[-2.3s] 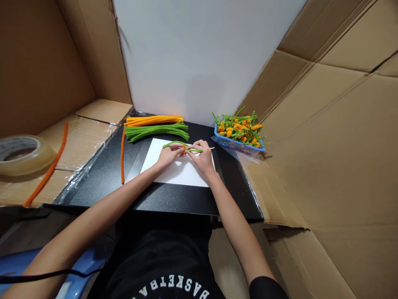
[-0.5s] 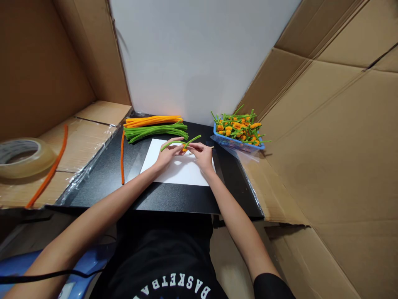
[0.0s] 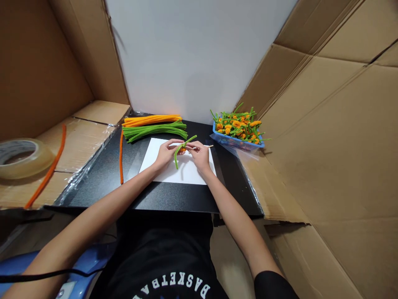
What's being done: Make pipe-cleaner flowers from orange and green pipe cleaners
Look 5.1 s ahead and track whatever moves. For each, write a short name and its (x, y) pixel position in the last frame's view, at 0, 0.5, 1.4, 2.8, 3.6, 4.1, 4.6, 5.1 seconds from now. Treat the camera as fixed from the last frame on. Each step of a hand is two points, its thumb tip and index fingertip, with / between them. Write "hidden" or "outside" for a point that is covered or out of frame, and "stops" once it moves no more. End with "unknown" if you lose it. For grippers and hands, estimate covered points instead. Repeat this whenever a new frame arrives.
left hand: (185, 145)/(184, 142) (184, 144)/(183, 146) (187, 151)/(185, 150) (189, 151)/(186, 151) (189, 152)/(190, 150) (188, 155)/(187, 154) (187, 149)/(182, 151) (186, 149)/(185, 147)
right hand: (185, 146)/(184, 145) (186, 145)/(184, 145) (185, 148)/(188, 153) (187, 147)/(189, 148) (188, 148)/(191, 145) (188, 147)/(188, 147) (185, 150)/(184, 146) (186, 144)/(185, 145)

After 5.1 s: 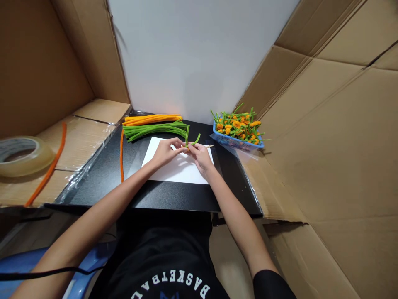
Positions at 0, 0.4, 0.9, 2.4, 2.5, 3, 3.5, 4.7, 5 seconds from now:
left hand: (187, 149)/(185, 147) (187, 147)/(184, 147) (183, 145)/(182, 147) (187, 149)/(184, 152) (186, 149)/(184, 151) (186, 144)/(182, 149) (185, 140)/(183, 145) (188, 147)/(182, 143) (188, 148)/(185, 144)
right hand: (187, 144)/(185, 145) (186, 145)/(188, 144) (185, 144)/(186, 144) (188, 147)/(183, 146) (187, 146)/(184, 145) (186, 146)/(184, 145) (185, 143)/(186, 144) (191, 141)/(190, 144) (190, 142)/(191, 136)

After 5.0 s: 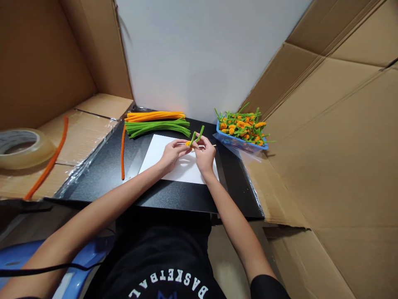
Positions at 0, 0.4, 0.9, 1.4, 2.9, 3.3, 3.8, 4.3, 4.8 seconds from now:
right hand: (193, 141)/(193, 135) (191, 144)/(187, 133) (190, 145)/(188, 140) (190, 144)/(192, 140) (190, 146)/(186, 146) (192, 144)/(189, 145) (191, 145)/(188, 146) (191, 148)/(186, 147) (190, 148)/(186, 149)

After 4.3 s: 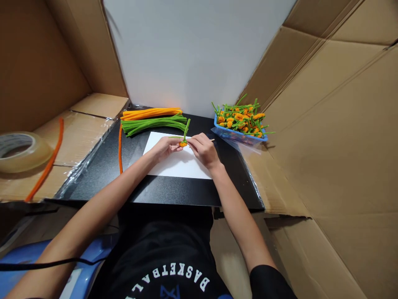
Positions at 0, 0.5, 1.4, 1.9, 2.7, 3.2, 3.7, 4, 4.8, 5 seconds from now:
orange and green pipe-cleaner flower: (183, 141) (183, 141) (185, 138) (187, 139) (188, 143) (186, 141) (185, 141) (185, 142) (188, 147) (187, 142)
left hand: (184, 140)/(184, 141) (185, 141)/(183, 140) (190, 142)/(183, 139) (190, 143)/(185, 139) (191, 148)/(185, 143) (189, 147)/(184, 141) (189, 146)/(183, 141) (189, 146)/(183, 140) (186, 151)/(187, 147) (189, 147)/(183, 141)
right hand: (189, 143)/(184, 143) (188, 144)/(184, 144) (186, 140)/(188, 143) (188, 140)/(189, 143) (186, 139)/(193, 149) (189, 140)/(189, 144) (187, 140)/(189, 143) (189, 139)/(189, 140) (187, 144)/(190, 149) (189, 140)/(190, 143)

